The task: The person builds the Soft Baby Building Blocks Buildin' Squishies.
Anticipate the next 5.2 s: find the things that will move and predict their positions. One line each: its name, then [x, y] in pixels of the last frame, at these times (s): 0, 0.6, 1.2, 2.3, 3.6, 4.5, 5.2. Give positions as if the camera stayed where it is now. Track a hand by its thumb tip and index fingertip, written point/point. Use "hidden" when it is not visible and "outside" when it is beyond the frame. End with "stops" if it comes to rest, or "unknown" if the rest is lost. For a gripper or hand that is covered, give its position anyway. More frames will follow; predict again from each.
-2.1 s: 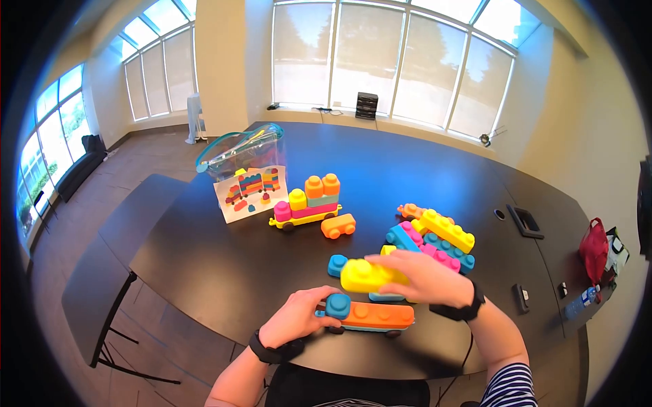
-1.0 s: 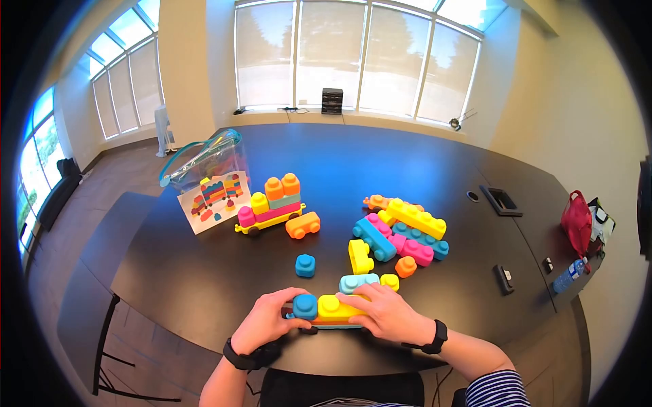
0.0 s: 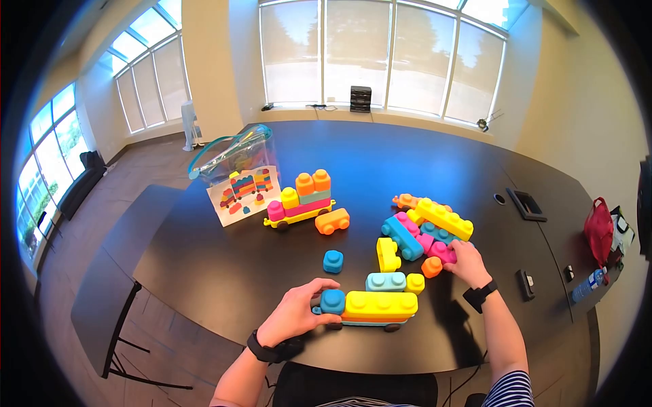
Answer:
pink two-stud block: [442, 252] [355, 290] [349, 297] [339, 303] stops
pink two-stud block: [407, 223] [407, 223] [407, 223] [404, 222] [388, 297] [371, 310] [371, 310]
right hand: [446, 267]/[450, 250] [362, 305]/[361, 280] [355, 311]/[348, 291] [405, 229]/[407, 222] [397, 310]/[393, 290] [431, 249]/[433, 240] [465, 249]/[472, 233]

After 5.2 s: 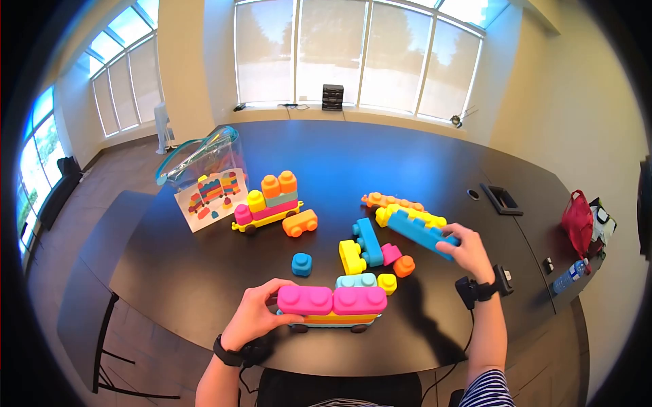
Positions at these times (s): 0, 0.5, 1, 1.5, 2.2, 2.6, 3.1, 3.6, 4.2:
light blue wheeled block wagon: [330, 323] [328, 323] [327, 323] [322, 325] [313, 323] [322, 326] [319, 326] [321, 327] [322, 322]
teal four-stud block: [422, 233] [329, 289] [325, 293] [318, 296] [308, 293] [305, 298] [308, 301] [313, 300] [350, 164]
orange single-stud block: [404, 266] [404, 266] [404, 266] [404, 266] [407, 266] [308, 281] [280, 285] [283, 285] [326, 148]
left hand: [303, 319]/[297, 287] [303, 319]/[297, 289] [303, 320]/[295, 277] [293, 315]/[289, 273] [276, 315]/[270, 275] [291, 314]/[285, 272] [293, 315]/[284, 275] [296, 315]/[287, 277] [285, 328]/[281, 304]
right hand: [437, 247]/[443, 231] [367, 308]/[350, 280] [364, 309]/[343, 283] [356, 318]/[335, 290] [405, 272]/[408, 256] [310, 299]/[303, 261] [281, 301]/[273, 274] [285, 310]/[271, 265] [357, 330]/[355, 297]

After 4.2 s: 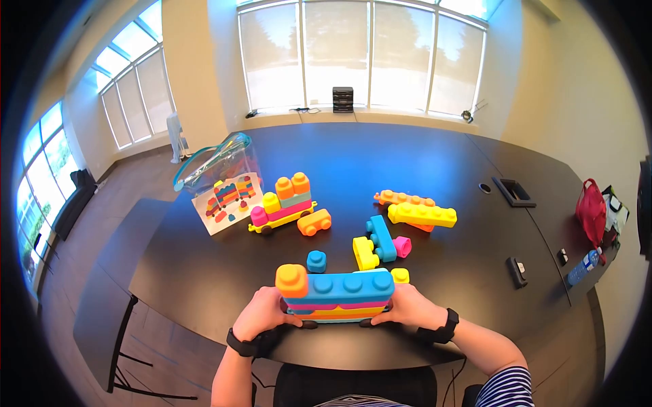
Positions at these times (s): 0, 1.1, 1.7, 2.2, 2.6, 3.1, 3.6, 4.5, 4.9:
light blue wheeled block wagon: [336, 316] [371, 172] [360, 192] [360, 201] [353, 202] stops
orange wheeled wagon base: [403, 199] [403, 199] [403, 199] [403, 199] [403, 199] [403, 199] [403, 199] [400, 192] [382, 268]
orange two-stud block: [315, 222] [315, 222] [315, 222] [315, 222] [315, 222] [315, 222] [315, 222] [313, 216] [328, 235]
left hand: [300, 323]/[296, 299] [345, 181]/[340, 167] [334, 193]/[328, 183] [339, 194]/[331, 181] [281, 217]/[268, 192] [278, 221]/[270, 204] [280, 224]/[272, 204] [313, 232]/[306, 210] [325, 244]/[322, 228]
right hand: [370, 323]/[368, 291] [394, 174]/[389, 162] [380, 196]/[378, 186] [386, 208]/[382, 196] [380, 208]/[378, 198] [378, 208]/[376, 197] [383, 209]/[381, 197] [407, 207]/[401, 187] [394, 292]/[384, 265]

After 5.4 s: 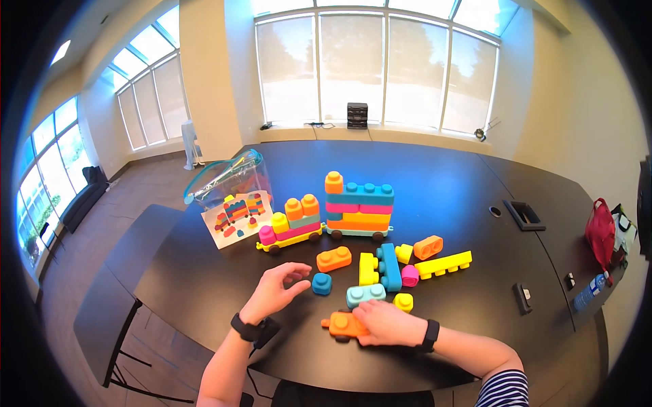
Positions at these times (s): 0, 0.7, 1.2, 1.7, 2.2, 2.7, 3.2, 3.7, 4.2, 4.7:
orange wheeled wagon base: [351, 326] [350, 332] [343, 333] [343, 332] [339, 338] stops
teal three-stud block: [388, 267] [386, 264] [384, 258] [344, 289] [325, 325] [313, 325] [301, 332] stops
yellow single-stud block: [403, 302] [403, 302] [403, 302] [403, 302] [403, 302] [403, 302] [403, 302] [401, 300] [387, 323] [383, 326]
left hand: [311, 285]/[310, 268] [328, 347]/[329, 314] [325, 345]/[325, 310] [325, 345]/[323, 310] [322, 346]/[321, 302] [322, 346]/[324, 307] [321, 347]/[323, 314] [314, 336]/[318, 310] stops
right hand: [359, 340]/[360, 317] [384, 287]/[383, 263] [392, 290]/[387, 270] [377, 312]/[374, 287] [370, 339]/[354, 323] [352, 336]/[344, 318] [373, 312]/[370, 288] [399, 311]/[397, 290] [386, 334]/[379, 312] [382, 338]/[374, 317]

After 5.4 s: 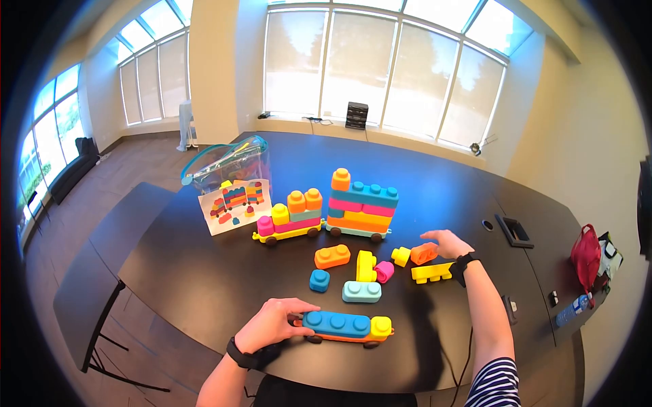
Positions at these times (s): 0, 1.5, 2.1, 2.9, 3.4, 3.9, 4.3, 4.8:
orange two-stud block: [424, 253] [324, 326] [316, 332] stops
orange two-stud block: [332, 256] [332, 256] [329, 259] [357, 270] [369, 328] [364, 326] stops
right hand: [434, 247]/[423, 236] [339, 333]/[332, 314] [346, 281]/[334, 259] [360, 280]/[356, 255] [376, 333]/[368, 307] [369, 333]/[366, 305] [363, 339]/[365, 307] [359, 344]/[363, 306]

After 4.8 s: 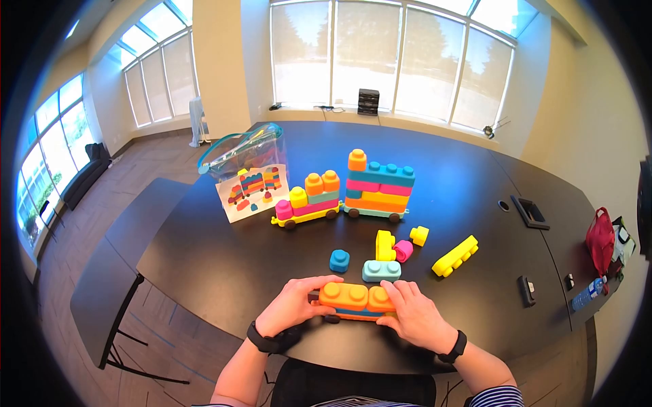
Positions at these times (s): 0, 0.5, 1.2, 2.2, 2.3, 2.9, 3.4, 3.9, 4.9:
yellow two-stud block: [385, 245] [385, 245] [366, 248] [333, 290] [333, 290] [340, 289] stops
yellow single-stud block: [419, 236] [419, 236] [419, 236] [419, 236] [419, 236] [419, 236] [418, 234] [386, 287] [373, 290]
left hand: [334, 312]/[342, 278] [333, 312]/[340, 279] [333, 311]/[340, 279] [334, 312]/[333, 280] [334, 312]/[332, 282] [335, 312]/[334, 274] [337, 305]/[340, 270] [335, 305]/[338, 269] [326, 304]/[329, 269]
right hand: [380, 323]/[384, 283] [398, 282]/[390, 270] [360, 258]/[370, 236] [355, 302]/[335, 270] [357, 302]/[335, 270] [403, 227]/[400, 201] [415, 241]/[411, 222] [385, 298]/[386, 273] [378, 278]/[367, 265]

